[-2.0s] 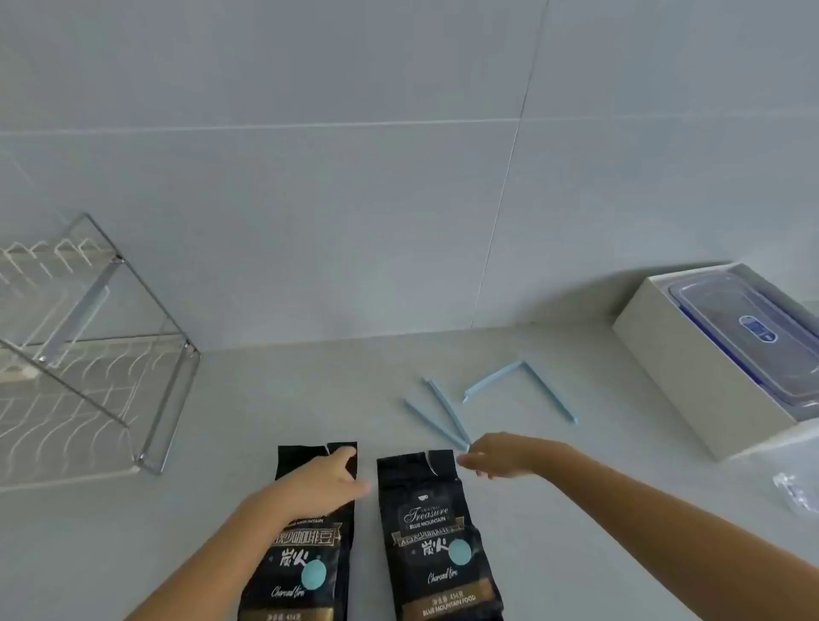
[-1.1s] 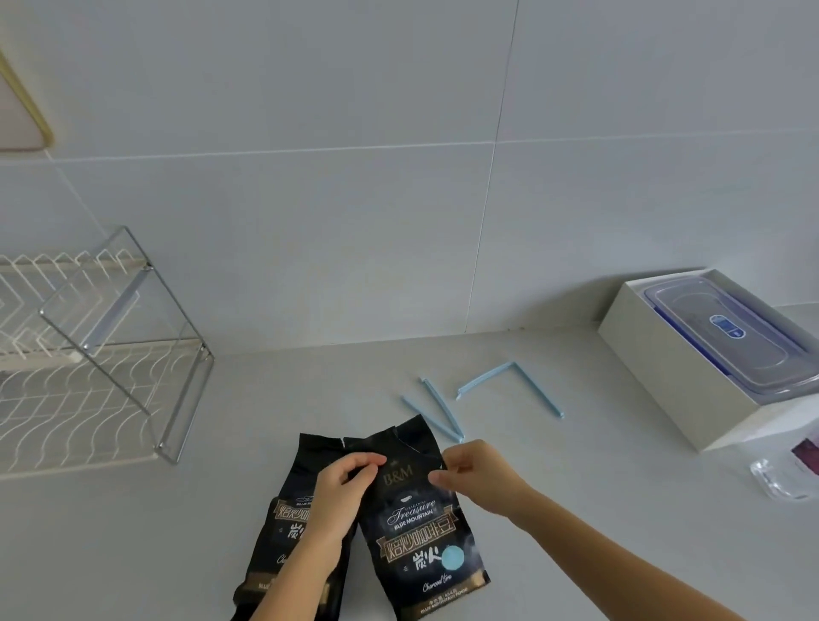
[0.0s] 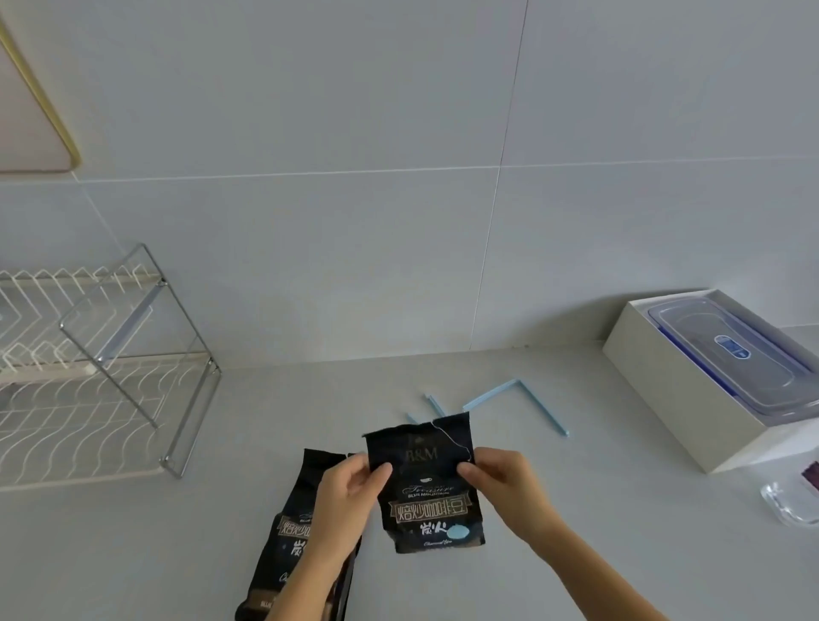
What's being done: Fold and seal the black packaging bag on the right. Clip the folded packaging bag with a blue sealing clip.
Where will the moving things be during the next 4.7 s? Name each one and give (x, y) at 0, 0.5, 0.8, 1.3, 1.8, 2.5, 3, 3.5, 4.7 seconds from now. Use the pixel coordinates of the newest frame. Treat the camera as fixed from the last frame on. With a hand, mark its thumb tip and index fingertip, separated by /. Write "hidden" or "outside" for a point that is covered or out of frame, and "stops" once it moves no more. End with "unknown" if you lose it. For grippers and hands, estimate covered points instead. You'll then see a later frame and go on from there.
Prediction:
black coffee bag: (426, 487) (441, 506) (445, 490) (449, 522) (433, 544) (443, 531) (444, 527) (444, 527) (444, 538)
blue sealing clip: (429, 407) (429, 407) (429, 407) (429, 407) (429, 407) (429, 407) (429, 407) (457, 435) (442, 491)
left hand: (390, 470)/(394, 475) (407, 481)/(402, 496) (379, 477)/(366, 470) (418, 528)/(415, 503) (410, 518)/(407, 497) (418, 509)/(418, 504) (432, 521)/(425, 509) (430, 505)/(430, 499) (432, 514)/(433, 505)
right hand: (458, 470)/(468, 491) (475, 481)/(498, 503) (476, 466)/(487, 422) (472, 530)/(472, 500) (463, 507)/(471, 527) (469, 490)/(468, 501) (466, 448)/(462, 433) (482, 480)/(486, 465) (506, 504)/(509, 497)

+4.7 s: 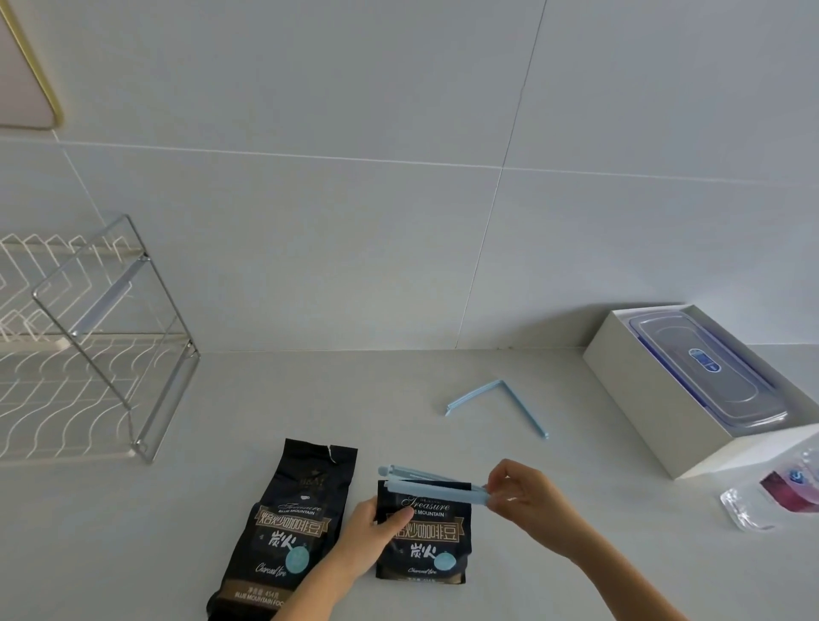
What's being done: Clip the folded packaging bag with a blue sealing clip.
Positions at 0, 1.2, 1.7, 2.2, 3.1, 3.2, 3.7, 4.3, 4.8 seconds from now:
blue sealing clip: (435, 485) (413, 495) (419, 505) (420, 506) (422, 509) (423, 512) (426, 512) (427, 521) (427, 520)
right hand: (488, 501)/(492, 494) (391, 513)/(401, 492) (358, 525)/(372, 483) (355, 509)/(382, 494) (353, 520)/(374, 512) (354, 522)/(374, 517) (375, 520)/(380, 508) (376, 522)/(369, 505) (377, 513)/(369, 514)

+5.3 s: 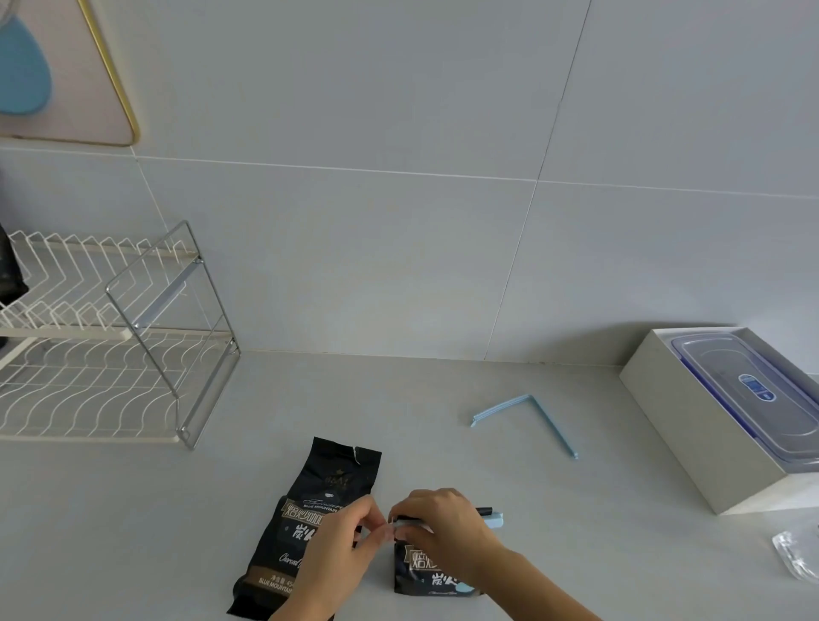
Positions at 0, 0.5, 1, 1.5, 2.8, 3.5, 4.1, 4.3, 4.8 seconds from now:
black coffee bag: (439, 556) (439, 557) (439, 557) (421, 536) (423, 540) stops
blue sealing clip: (444, 521) (446, 525) (441, 529) (427, 520) (511, 546) (476, 510) (445, 485) (440, 487) (429, 504)
left hand: (397, 526)/(388, 534) (390, 524)/(403, 520) (392, 524)/(392, 531) (403, 539)/(391, 491) (393, 512)/(395, 510) (400, 526)/(392, 501) (400, 528)/(395, 499) (400, 528)/(395, 499) (402, 531)/(402, 505)
right hand: (393, 521)/(390, 519) (392, 523)/(395, 506) (391, 523)/(396, 518) (385, 528)/(382, 511) (508, 548)/(507, 549) (477, 533)/(479, 538) (464, 503)/(460, 488) (461, 505)/(455, 485) (459, 506)/(454, 487)

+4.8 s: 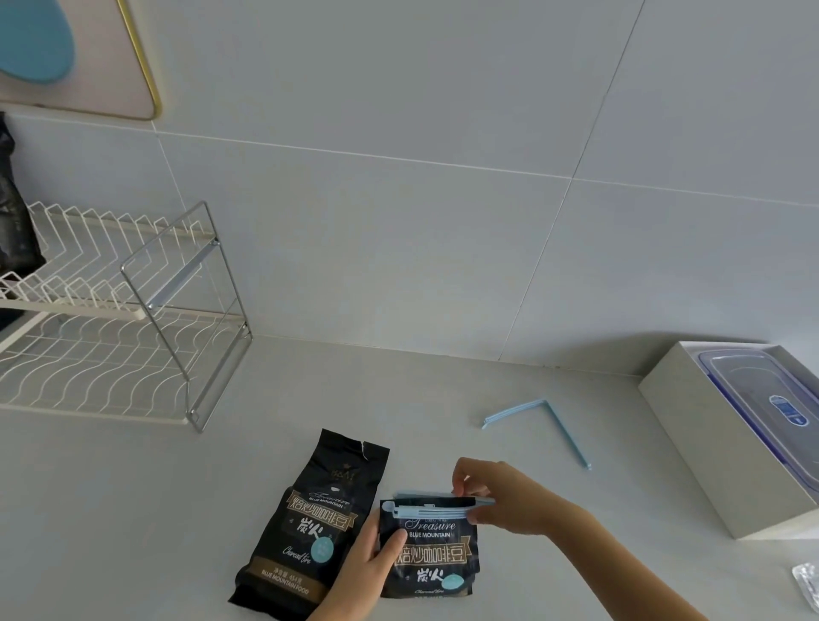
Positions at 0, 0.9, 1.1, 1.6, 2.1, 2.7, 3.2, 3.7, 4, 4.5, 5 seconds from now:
black coffee bag: (430, 548) (425, 555) (425, 554) (422, 555) (424, 558) (428, 561) stops
blue sealing clip: (436, 507) (418, 517) (418, 513) (422, 515) (425, 517) (420, 527) (433, 536) (420, 527) (417, 523) (408, 532) (405, 535)
left hand: (406, 532)/(408, 505) (403, 531)/(409, 523) (403, 535)/(408, 526) (364, 514)/(370, 509) (369, 508)/(374, 504) (382, 513)/(379, 514) (381, 513)/(398, 511) (468, 516)/(462, 508) (464, 514)/(456, 519) (452, 529)/(446, 528) (477, 535)/(462, 530)
right hand: (467, 511)/(462, 492) (369, 518)/(377, 506) (372, 504)/(369, 501) (366, 508)/(371, 504) (364, 512)/(370, 488) (418, 513)/(412, 508) (486, 533)/(479, 541) (468, 521)/(464, 526) (475, 524)/(472, 516) (471, 521)/(463, 518) (466, 524)/(457, 528)

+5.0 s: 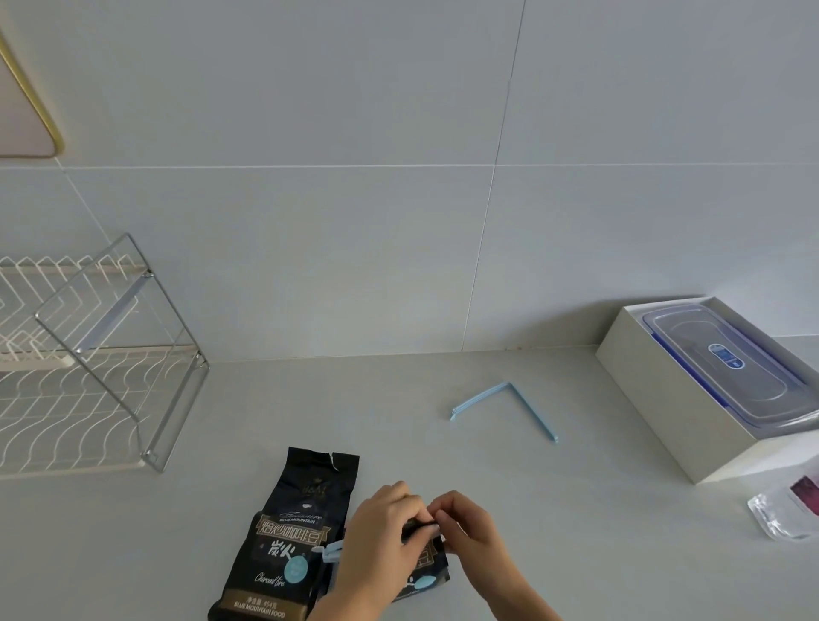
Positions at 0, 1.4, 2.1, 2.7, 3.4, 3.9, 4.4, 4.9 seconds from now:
black coffee bag: (407, 561) (391, 556) (397, 550) (399, 556) (394, 555) (402, 555) (417, 545) (410, 545)
blue sealing clip: (376, 540) (378, 537) (383, 531) (390, 544) (377, 543) (385, 550) (407, 540) (397, 548)
left hand: (445, 526)/(430, 525) (354, 531)/(355, 526) (353, 522)/(352, 528) (359, 527)/(365, 541) (341, 532)/(356, 530) (351, 543)/(360, 531) (459, 533)/(454, 515) (450, 545)/(453, 537)
right hand: (439, 517)/(428, 523) (373, 534)/(386, 536) (370, 524)/(384, 525) (365, 517)/(385, 530) (349, 534)/(367, 527) (362, 521)/(387, 529) (468, 460)/(441, 491) (464, 504)/(441, 491)

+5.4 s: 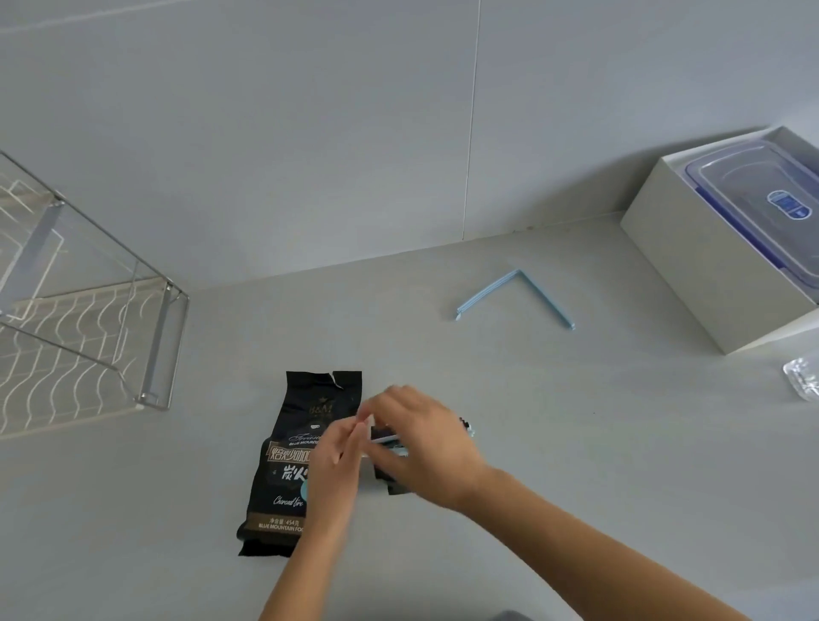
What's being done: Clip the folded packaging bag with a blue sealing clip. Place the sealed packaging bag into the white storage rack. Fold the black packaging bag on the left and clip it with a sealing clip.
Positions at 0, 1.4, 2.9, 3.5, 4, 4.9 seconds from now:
black coffee bag: (420, 457) (422, 446) outside outside outside outside
blue sealing clip: (413, 437) (406, 436) outside outside outside outside
left hand: (364, 424)/(375, 427) (373, 441)/(381, 434) outside outside outside (278, 445)/(285, 438)
right hand: (365, 434)/(365, 422) (440, 413)/(454, 419) outside outside outside (344, 439)/(370, 434)

